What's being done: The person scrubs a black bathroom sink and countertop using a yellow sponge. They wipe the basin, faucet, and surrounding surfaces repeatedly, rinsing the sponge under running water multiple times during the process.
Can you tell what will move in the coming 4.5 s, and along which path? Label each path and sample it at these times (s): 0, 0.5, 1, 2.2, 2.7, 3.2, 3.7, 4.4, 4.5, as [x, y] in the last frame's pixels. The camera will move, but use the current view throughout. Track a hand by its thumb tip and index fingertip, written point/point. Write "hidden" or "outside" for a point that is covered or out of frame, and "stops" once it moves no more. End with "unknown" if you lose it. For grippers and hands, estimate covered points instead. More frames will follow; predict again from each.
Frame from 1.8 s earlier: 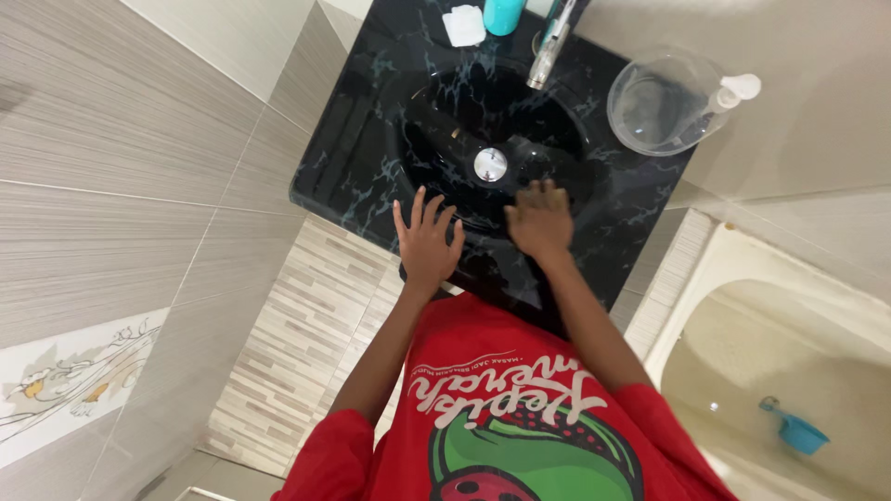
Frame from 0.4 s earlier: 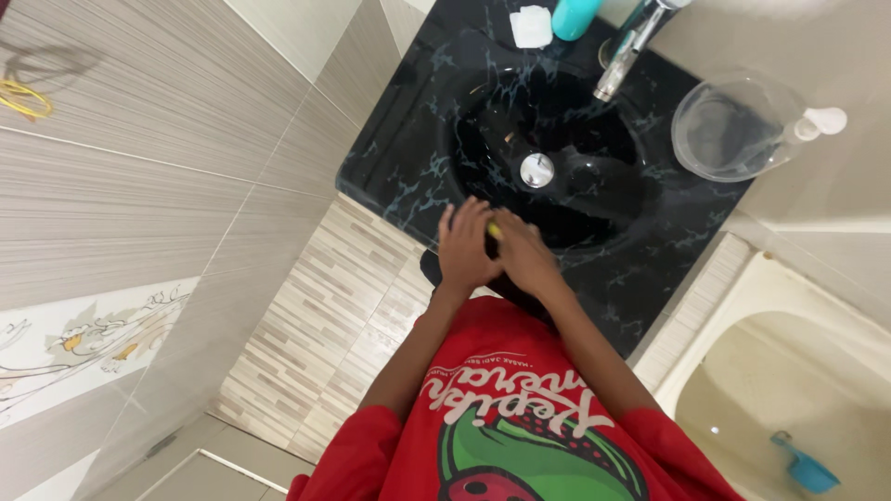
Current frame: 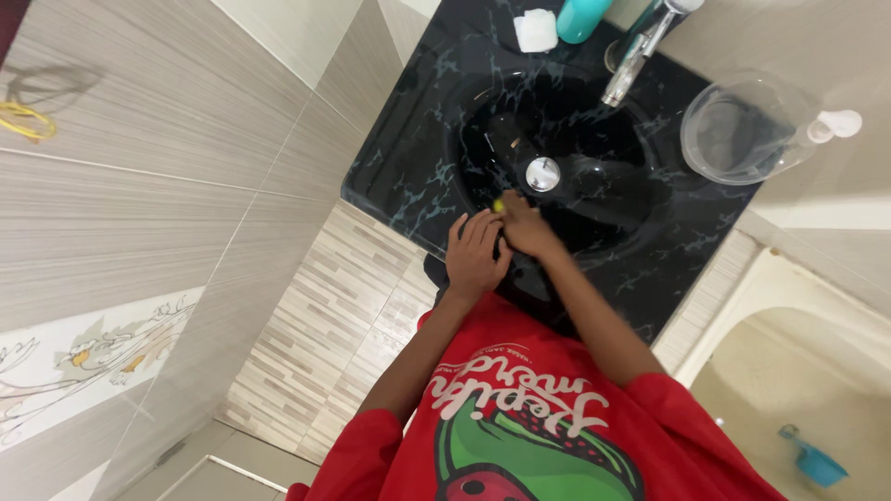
yellow and green sponge: [500, 207] [548, 221] [595, 245] [528, 256] [513, 238] [456, 158] [468, 203] [456, 203] [447, 167]
left hand: [502, 239]/[499, 222] [501, 239]/[499, 229] [501, 240]/[501, 233] [468, 213]/[466, 193] [440, 202]/[435, 181] [419, 183]/[424, 161] [415, 181]/[421, 160] stops
right hand: [506, 211]/[503, 193] [551, 226]/[558, 207] [594, 249]/[604, 227] [530, 276]/[533, 236] [515, 252]/[517, 218] [442, 172]/[466, 142] [474, 211]/[474, 188] [465, 208]/[457, 189] [452, 168]/[450, 155]

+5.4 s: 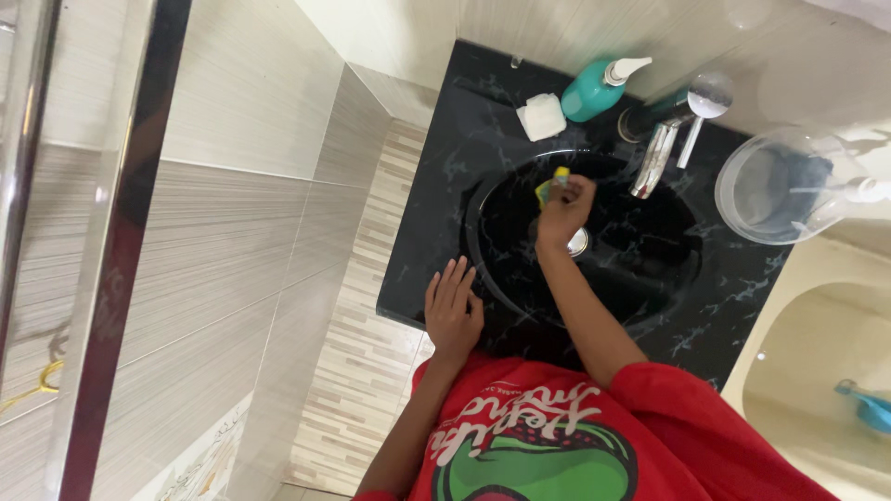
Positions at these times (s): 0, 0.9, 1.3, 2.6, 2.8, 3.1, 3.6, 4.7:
yellow and green sponge: [554, 185] [582, 181] [546, 304] [511, 173] [585, 152] [502, 245] [674, 212] [662, 246]
left hand: [468, 290]/[472, 270] [463, 289]/[467, 270] [465, 287]/[468, 268] [469, 285]/[470, 268] [468, 283]/[469, 266] [474, 283]/[478, 267] [553, 308]/[531, 280] [703, 278]/[651, 240]
right hand: [551, 181]/[561, 179] [577, 185]/[591, 179] [562, 311]/[550, 293] [524, 177]/[528, 164] [588, 144]/[599, 142] [511, 251]/[506, 237] [684, 228]/[677, 214] [702, 342]/[723, 311]

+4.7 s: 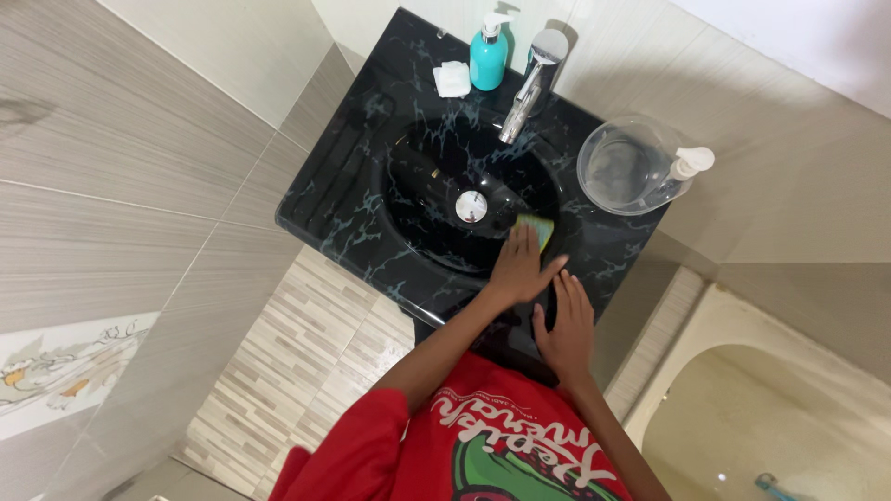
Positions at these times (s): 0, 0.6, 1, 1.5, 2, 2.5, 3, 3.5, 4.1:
yellow and green sponge: [533, 230] [535, 247] [485, 146] [531, 191] [557, 237] [421, 174] [556, 206] [425, 149] [416, 217]
left hand: [562, 261]/[528, 226] [551, 267]/[528, 244] [527, 152]/[487, 148] [561, 199]/[530, 190] [579, 253]/[552, 240] [431, 198]/[419, 165] [578, 221]/[552, 196] [468, 163]/[431, 144] [451, 235]/[428, 212]
right hand: [539, 309]/[557, 278] [552, 306]/[565, 279] [561, 308]/[573, 282] [559, 310]/[570, 284] [559, 308]/[572, 280] [552, 299]/[563, 274] [557, 301]/[569, 277] stops

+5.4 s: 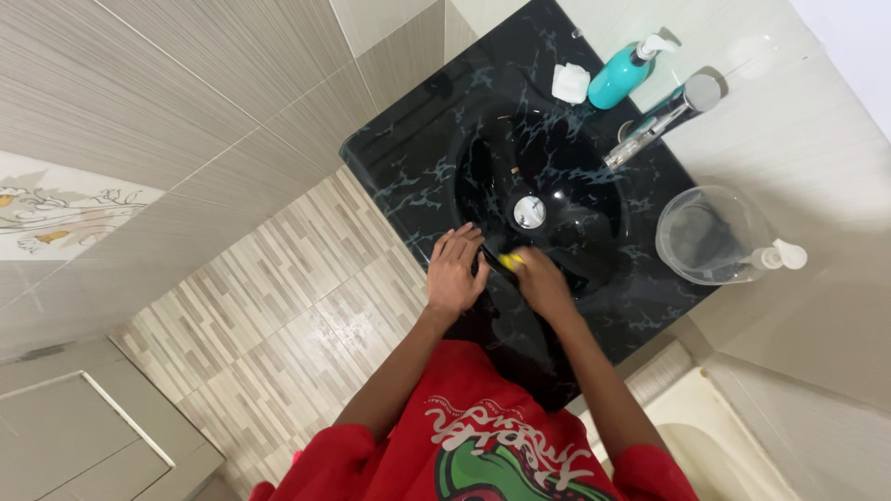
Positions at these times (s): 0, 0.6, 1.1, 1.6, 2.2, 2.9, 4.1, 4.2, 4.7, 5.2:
yellow and green sponge: [511, 260] [506, 250] [504, 249] [525, 253] [510, 247] [480, 212] [458, 195] [469, 159] [459, 204] [489, 142]
left hand: [481, 255]/[481, 238] [477, 252]/[477, 241] [474, 251]/[475, 241] [473, 248]/[475, 238] [471, 245]/[476, 234] [467, 239]/[471, 224] [439, 197]/[445, 177] [436, 195]/[444, 176] [430, 192]/[437, 180] [430, 189]/[435, 180]
right hand: [519, 264]/[518, 257] [512, 251]/[516, 254] [505, 254]/[513, 253] [527, 256]/[537, 248] [514, 250]/[519, 246] [477, 223]/[482, 216] [456, 217]/[461, 194] [456, 174]/[471, 148] [461, 220]/[467, 197] [492, 146]/[495, 129]

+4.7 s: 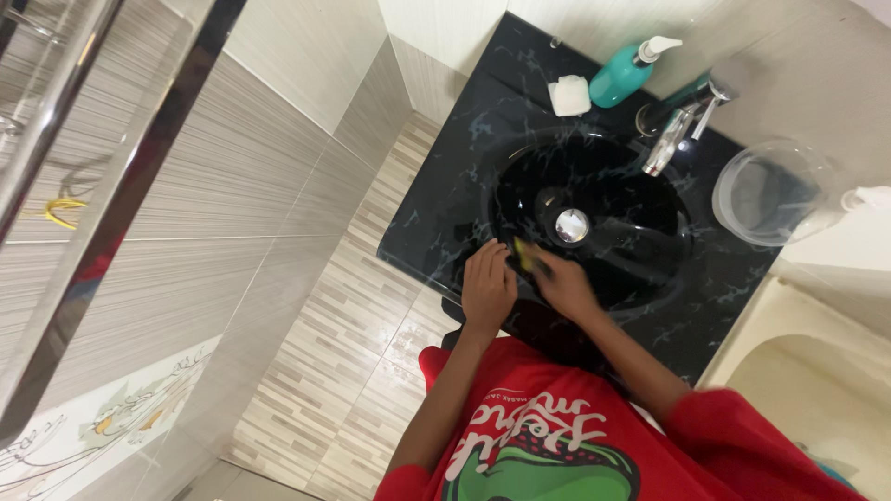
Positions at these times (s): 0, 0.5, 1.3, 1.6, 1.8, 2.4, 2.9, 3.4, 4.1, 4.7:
yellow and green sponge: [525, 255] [524, 183] [514, 206] [520, 192] [547, 275] [565, 161] [590, 287] [558, 159] [605, 295] [630, 193]
right hand: [534, 269]/[529, 245] [529, 186]/[525, 170] [524, 204]/[516, 193] [522, 194]/[523, 184] [545, 278]/[538, 267] [563, 157]/[566, 146] [608, 288]/[589, 283] [558, 165]/[558, 155] [616, 302]/[603, 292] [633, 208]/[625, 198]

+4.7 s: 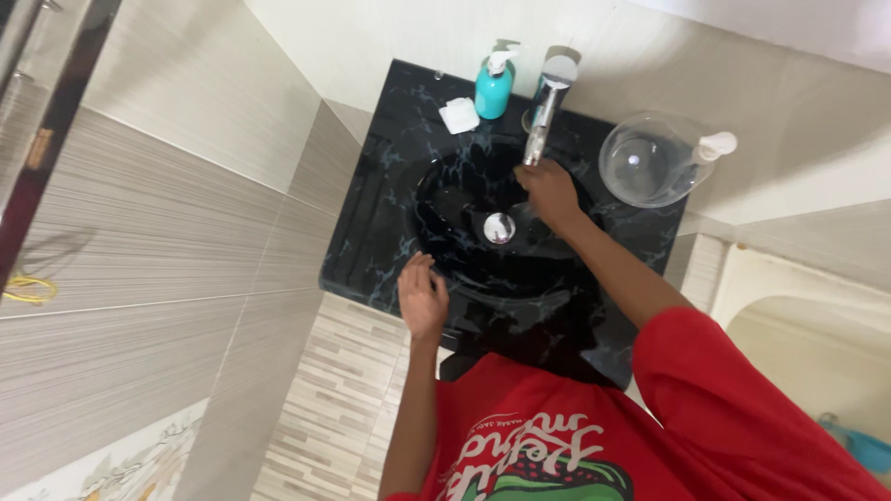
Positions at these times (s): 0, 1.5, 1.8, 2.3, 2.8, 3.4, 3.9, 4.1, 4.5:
yellow and green sponge: [523, 173] [496, 284] [503, 287] [551, 270] [594, 255] [593, 239] [447, 270] [450, 269] [484, 279]
left hand: [432, 270]/[433, 259] [501, 292]/[484, 271] [511, 290]/[495, 272] [546, 169]/[506, 172] [609, 255]/[569, 240] [608, 250]/[573, 233] [428, 264]/[425, 248] [418, 260]/[418, 248] [401, 249]/[397, 233]
right hand: [530, 184]/[521, 178] [586, 291]/[584, 279] [594, 292]/[592, 282] [621, 298]/[625, 285] [635, 297]/[633, 286] [632, 292]/[632, 278] [445, 278]/[454, 266] [462, 273]/[455, 261] [488, 297]/[482, 268]

